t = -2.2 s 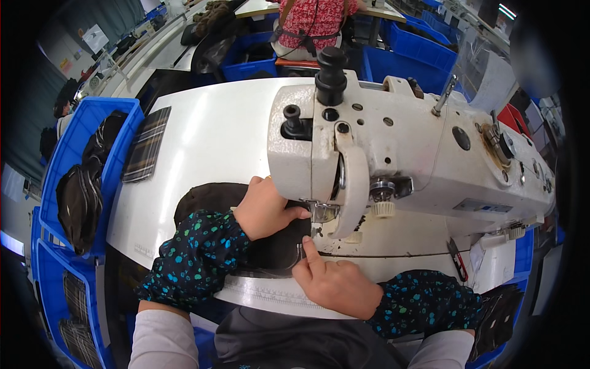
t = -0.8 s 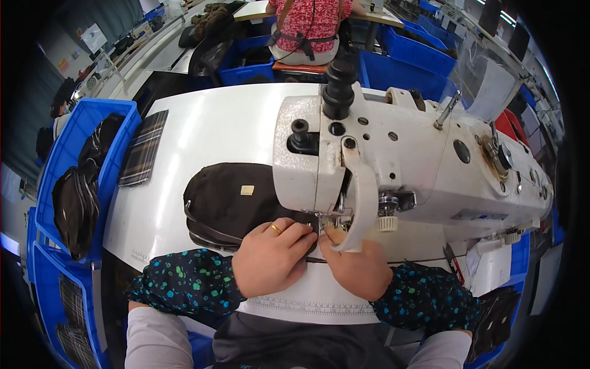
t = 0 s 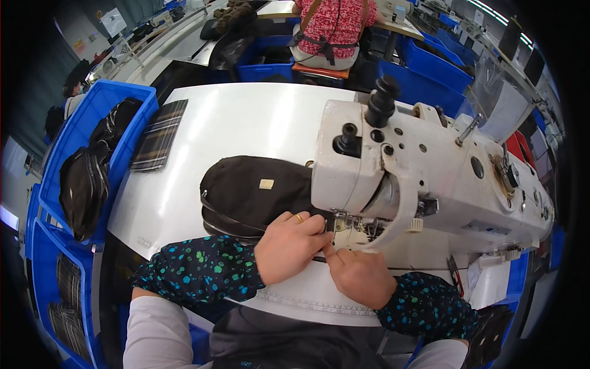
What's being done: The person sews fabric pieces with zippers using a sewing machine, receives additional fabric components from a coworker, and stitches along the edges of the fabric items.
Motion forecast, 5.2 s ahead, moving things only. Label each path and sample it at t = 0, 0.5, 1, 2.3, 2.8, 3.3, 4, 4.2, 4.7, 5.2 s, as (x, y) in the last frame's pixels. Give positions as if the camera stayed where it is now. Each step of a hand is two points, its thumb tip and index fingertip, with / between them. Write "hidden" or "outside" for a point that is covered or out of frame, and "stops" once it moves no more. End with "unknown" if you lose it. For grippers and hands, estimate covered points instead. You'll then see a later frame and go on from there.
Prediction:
dark brown zippered pouch panel with plaid lining: (263, 198) (277, 187) (279, 185) hidden (257, 162) (260, 162) (275, 173) (275, 180) (285, 180) (263, 181)
left hand: (319, 249)/(330, 238) (332, 237)/(338, 230) (332, 240)/(330, 237) unknown
right hand: (337, 264)/(328, 249) (351, 256)/(339, 232) (348, 249)/(341, 233) unknown

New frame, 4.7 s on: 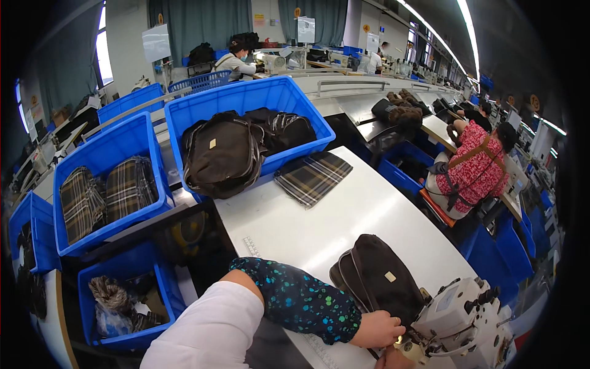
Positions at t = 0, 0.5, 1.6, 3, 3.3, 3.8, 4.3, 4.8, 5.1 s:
left hand: (385, 342)/(385, 337) (373, 333)/(386, 330) (393, 346)/(393, 342) (375, 337)/(384, 333) (360, 330)/(383, 331) (368, 332)/(379, 332) (368, 325)/(385, 328) (372, 322)/(386, 327) (379, 323)/(390, 327)
right hand: (381, 355)/(385, 350) (376, 351)/(380, 340) (396, 353)/(398, 349) (378, 356)/(380, 345) (372, 353)/(378, 337) (369, 352)/(374, 338) (364, 357)/(368, 338) (360, 360)/(363, 346) (365, 343)/(368, 336)

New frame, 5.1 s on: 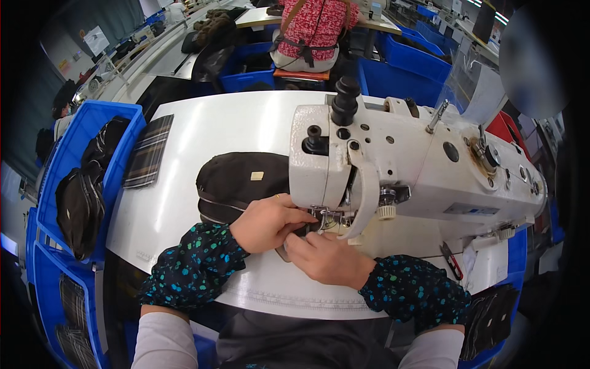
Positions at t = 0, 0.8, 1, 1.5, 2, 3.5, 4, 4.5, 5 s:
dark brown zippered pouch panel with plaid lining: (251, 187) (252, 186) (253, 187) (247, 187) (242, 205) (240, 229) (266, 259) (264, 266) (262, 250)
left hand: (296, 226)/(312, 220) (299, 230)/(312, 222) (297, 234)/(313, 226) (299, 240)/(311, 231) (307, 238)/(315, 224) (306, 248)/(311, 232) (299, 228)/(303, 218) (291, 236)/(291, 226) (298, 247)/(309, 228)
right hand: (302, 254)/(297, 246) (371, 320)/(363, 313) (332, 262)/(322, 246) (325, 252)/(313, 234) (323, 245)/(316, 232) (325, 252)/(314, 242) (335, 247)/(319, 232) (319, 265)/(303, 254) (322, 263)/(318, 256)

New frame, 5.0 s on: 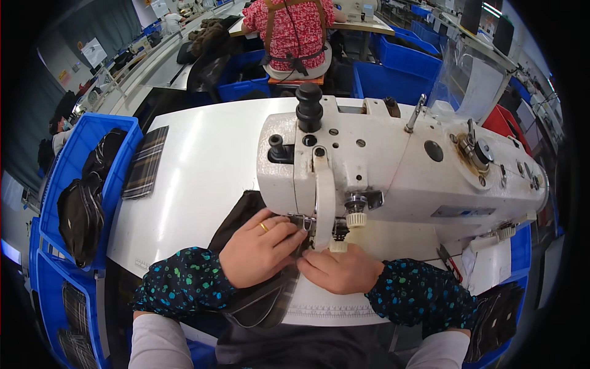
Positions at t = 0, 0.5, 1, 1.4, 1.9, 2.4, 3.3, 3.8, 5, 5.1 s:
dark brown zippered pouch panel with plaid lining: (254, 258) (254, 258) (260, 280) (262, 259) (263, 257) (261, 241) (247, 211) (250, 222) (249, 228) (247, 223)
left hand: (290, 255)/(299, 236) (287, 257)/(303, 246) (290, 251)/(301, 238) (280, 276)/(301, 265) (280, 273)/(305, 264) (286, 244)/(305, 233) (236, 172)/(232, 170) (290, 259)/(304, 241) (291, 273)/(305, 263) (292, 267)/(305, 257)
right hand: (314, 270)/(309, 263) (302, 292)/(300, 276) (307, 281)/(308, 268) (307, 302)/(309, 287) (308, 301)/(307, 285) (306, 273)/(314, 269) (305, 264)/(292, 247) (318, 266)/(311, 260) (309, 297)/(306, 283) (310, 290)/(307, 276)

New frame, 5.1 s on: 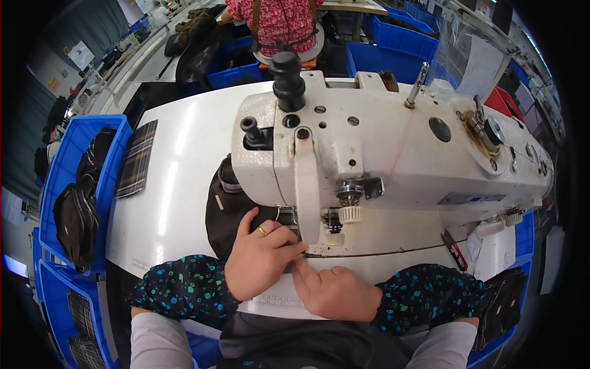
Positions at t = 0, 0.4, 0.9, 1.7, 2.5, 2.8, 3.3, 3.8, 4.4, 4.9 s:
dark brown zippered pouch panel with plaid lining: (240, 214) (230, 201) (232, 209) (233, 207) (225, 198) (222, 203) (221, 210) (233, 216) stops
left hand: (290, 258)/(302, 247) (290, 236)/(296, 230) (282, 253)/(292, 243) (285, 238)/(298, 224) (275, 242)/(288, 219) (276, 245)/(290, 223) (284, 243)/(296, 224) (279, 254)/(295, 232) (280, 252)/(292, 239) (288, 253)/(296, 240)
right hand: (309, 282)/(305, 267) (312, 260)/(304, 243) (307, 274)/(298, 259) (305, 257)/(301, 244) (302, 264)/(287, 248) (305, 256)/(292, 236) (305, 263)/(297, 246) (298, 269)/(301, 246) (302, 269)/(301, 257) (305, 273)/(304, 262)

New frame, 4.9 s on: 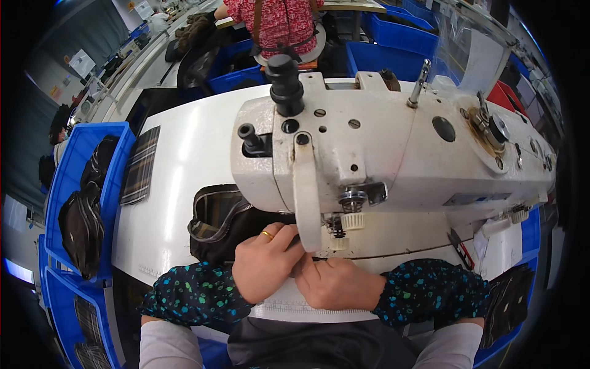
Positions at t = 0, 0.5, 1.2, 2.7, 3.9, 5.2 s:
dark brown zippered pouch panel with plaid lining: (237, 224) (238, 219) (240, 213) (229, 209) (232, 199) (241, 248)
left hand: (293, 257)/(302, 243) (297, 248)/(306, 230) (296, 243)/(304, 220) (291, 241)/(301, 228) (288, 232)/(297, 218) (280, 243)/(290, 223)
right hand: (311, 276)/(310, 265) (315, 267)/(314, 258) (321, 252)/(319, 243) (320, 262)/(316, 250) (321, 259)/(309, 241) (303, 262)/(304, 253)

